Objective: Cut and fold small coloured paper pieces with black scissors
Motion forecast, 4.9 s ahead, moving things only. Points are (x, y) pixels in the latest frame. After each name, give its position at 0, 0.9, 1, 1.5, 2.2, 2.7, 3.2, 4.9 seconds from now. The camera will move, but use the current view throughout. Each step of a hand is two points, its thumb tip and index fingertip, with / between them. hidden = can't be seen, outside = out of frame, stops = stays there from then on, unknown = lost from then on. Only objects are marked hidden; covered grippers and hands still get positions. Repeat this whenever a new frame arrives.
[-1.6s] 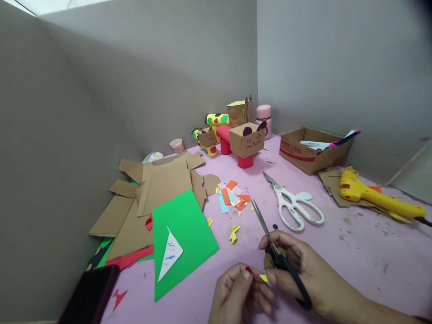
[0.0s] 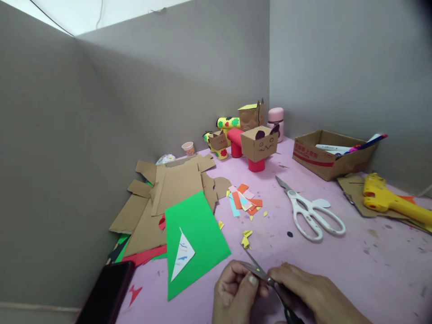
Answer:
black scissors: (277, 288) (279, 287) (279, 287) (280, 289) (280, 278) (280, 263) (297, 235) (302, 230)
small yellow paper piece: hidden hidden hidden hidden hidden (257, 275) (270, 288) hidden
left hand: (257, 275)/(257, 282) (259, 271)/(256, 278) (259, 271)/(256, 279) (257, 271)/(251, 281) (256, 269)/(251, 278) (253, 259)/(253, 271) (251, 257)/(248, 266) (249, 212)/(251, 197)
right hand: (271, 323)/(265, 301) (272, 319)/(268, 298) (273, 320)/(270, 300) (277, 322)/(270, 299) (277, 313)/(273, 301) (278, 292)/(270, 276) (282, 237)/(282, 224) (284, 232)/(284, 219)

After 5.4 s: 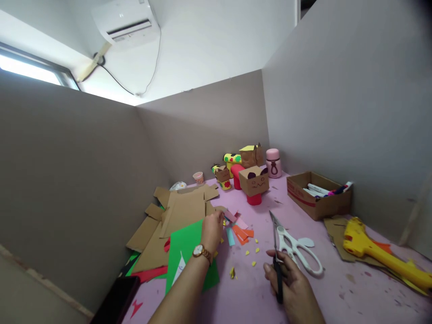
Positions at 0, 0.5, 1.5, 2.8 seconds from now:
left hand: (231, 221)/(229, 215) (239, 224)/(237, 219) (225, 233)/(232, 227) (233, 232)/(230, 230)

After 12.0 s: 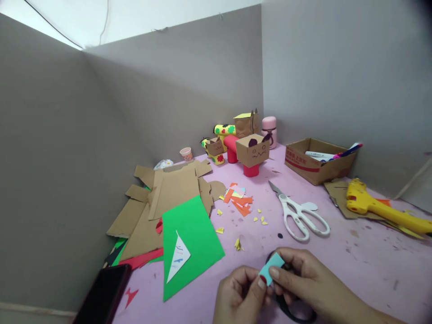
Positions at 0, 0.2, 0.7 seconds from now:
left hand: (269, 278)/(269, 293) (267, 276)/(268, 292) (262, 272)/(270, 291)
right hand: (261, 268)/(272, 283) (265, 260)/(270, 276) (261, 274)/(268, 283)

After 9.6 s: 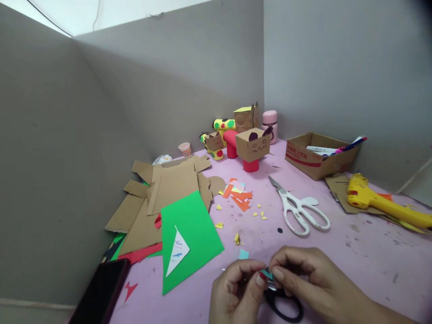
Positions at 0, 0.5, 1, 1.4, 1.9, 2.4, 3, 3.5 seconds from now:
left hand: (269, 276)/(268, 273) (273, 276)/(268, 272) (266, 275)/(265, 268) (274, 277)/(269, 283) (266, 279)/(267, 264) (273, 288)/(279, 285) (267, 274)/(263, 273) (266, 274)/(269, 279)

